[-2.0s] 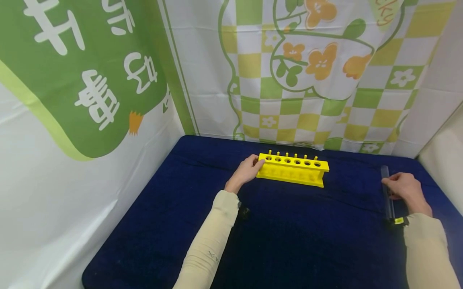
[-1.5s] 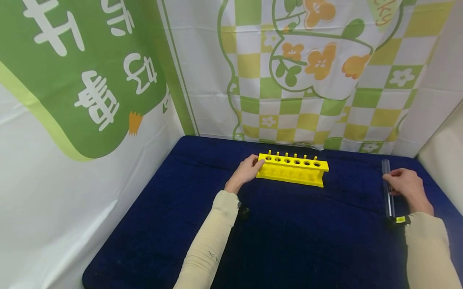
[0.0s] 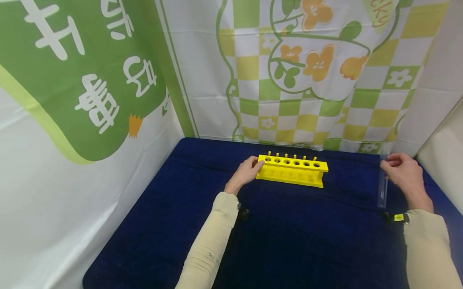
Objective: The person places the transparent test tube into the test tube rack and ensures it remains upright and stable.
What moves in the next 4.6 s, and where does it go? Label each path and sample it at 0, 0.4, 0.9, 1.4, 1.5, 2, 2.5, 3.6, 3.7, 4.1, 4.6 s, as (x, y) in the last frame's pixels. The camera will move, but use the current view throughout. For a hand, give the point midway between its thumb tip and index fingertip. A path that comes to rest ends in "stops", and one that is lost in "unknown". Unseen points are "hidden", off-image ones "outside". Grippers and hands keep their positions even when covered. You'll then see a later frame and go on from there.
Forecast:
transparent test tube: (383, 176) (382, 172) (380, 168) (376, 166) (375, 165) (371, 162) (366, 160) (361, 157) (360, 156) (357, 156) (355, 155)
right hand: (375, 160) (373, 157) (373, 153) (370, 152) (369, 151) (365, 149) (361, 148) (357, 146) (357, 146) (354, 146) (352, 145)

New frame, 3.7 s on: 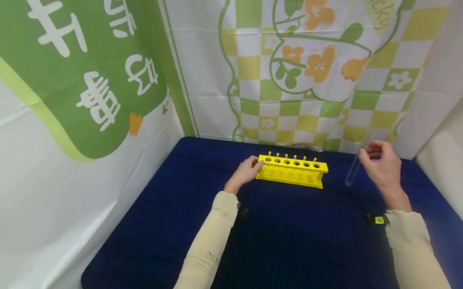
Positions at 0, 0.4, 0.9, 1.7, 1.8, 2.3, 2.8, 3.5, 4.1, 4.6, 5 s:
transparent test tube: (360, 157) (357, 157) (355, 156) (352, 148) (351, 147) (347, 141) (339, 139) (330, 136) (326, 138) (324, 142) (323, 144)
right hand: (357, 148) (354, 147) (352, 146) (350, 137) (349, 136) (345, 131) (335, 130) (325, 129) (322, 130) (319, 133) (319, 135)

